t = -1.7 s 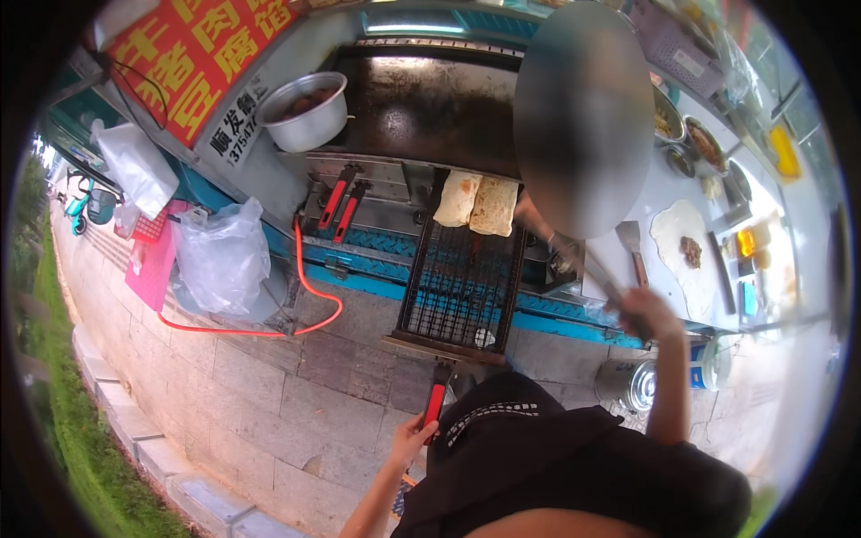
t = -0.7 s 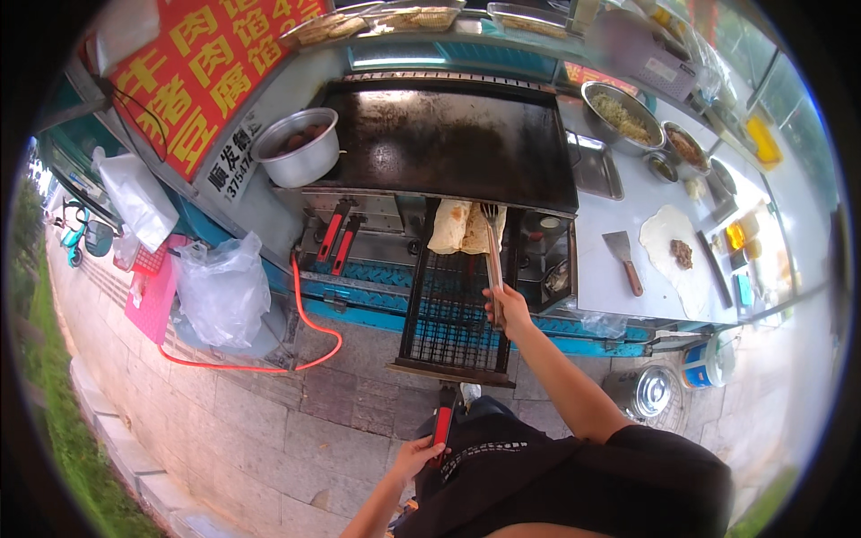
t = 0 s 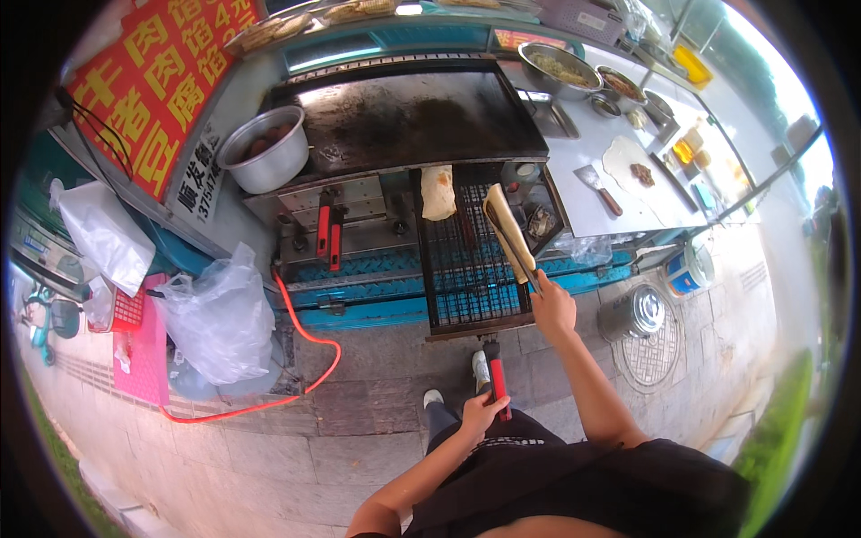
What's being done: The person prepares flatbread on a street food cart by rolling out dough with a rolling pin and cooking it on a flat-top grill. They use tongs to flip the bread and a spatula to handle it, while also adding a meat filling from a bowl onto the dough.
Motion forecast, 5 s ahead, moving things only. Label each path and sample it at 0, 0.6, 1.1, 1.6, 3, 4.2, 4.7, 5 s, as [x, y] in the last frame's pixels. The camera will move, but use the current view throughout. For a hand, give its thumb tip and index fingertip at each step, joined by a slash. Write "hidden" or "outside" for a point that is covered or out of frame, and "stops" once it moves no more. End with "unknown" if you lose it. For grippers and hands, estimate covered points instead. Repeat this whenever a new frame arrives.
metal tongs: [513, 246] [483, 289] [465, 231] [491, 205] [456, 225] [523, 281] [530, 205] [526, 201]
pale rectangular flatbread: [509, 233] [472, 268] [453, 279] [453, 279] [453, 279] [467, 278] [481, 200] [476, 198]
right hand: [535, 296]/[541, 271] [498, 341]/[521, 307] [475, 279]/[499, 257] [528, 223]/[535, 212] [456, 266]/[481, 239] [569, 296]/[555, 287] [567, 217]/[554, 213] [566, 213]/[556, 215]

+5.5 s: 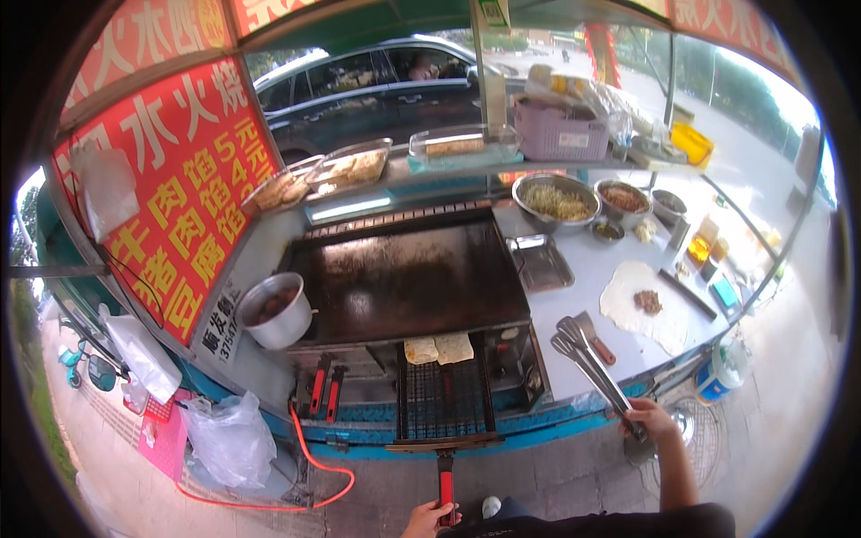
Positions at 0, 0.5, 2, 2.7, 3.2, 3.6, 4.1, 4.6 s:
metal tongs: [593, 370] [588, 342] [584, 313] [588, 315] [586, 317] [576, 302] [540, 272] [537, 280]
wire grill drawer with red handle: [444, 397] [443, 366] [448, 357] [450, 369] stops
left hand: [451, 503]/[456, 503] [449, 401]/[453, 402] [457, 403]/[459, 408] [456, 405]/[460, 408] [455, 403]/[458, 406] [448, 400]/[452, 402] [481, 384]/[479, 384] [601, 385]/[592, 377]
right hand: [627, 412]/[618, 410] [603, 386]/[596, 382] [585, 364]/[583, 361] [587, 368]/[588, 359] [584, 366]/[584, 358] [576, 342]/[590, 328] [548, 313]/[565, 296] [599, 350]/[600, 335]

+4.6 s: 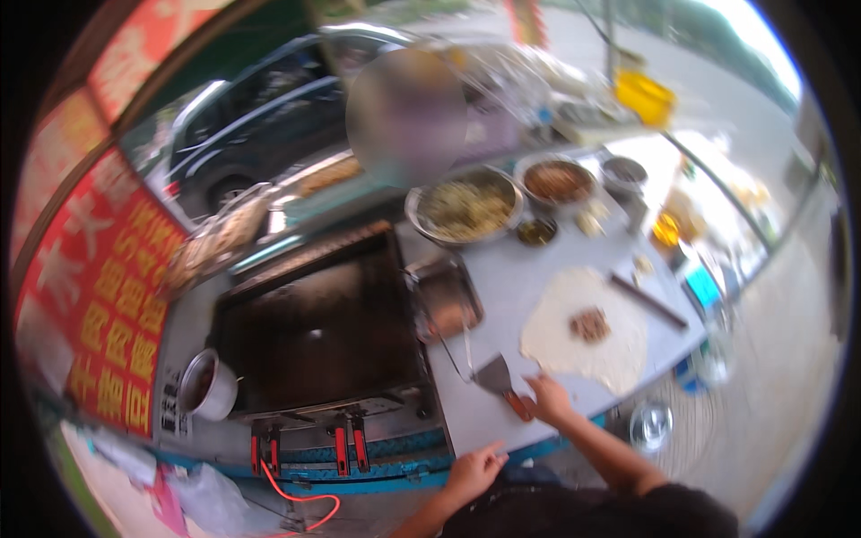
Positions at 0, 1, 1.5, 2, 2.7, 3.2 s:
left hand: [505, 458]/[500, 444] [578, 380]/[577, 366] [601, 358]/[596, 348] [613, 340]/[606, 331] [571, 346]/[567, 335] [566, 389]/[559, 379]
right hand: [522, 399]/[525, 378] [662, 288]/[663, 280] [634, 189]/[631, 190] [629, 200]/[629, 199] [631, 222]/[624, 213] [625, 191]/[627, 188]

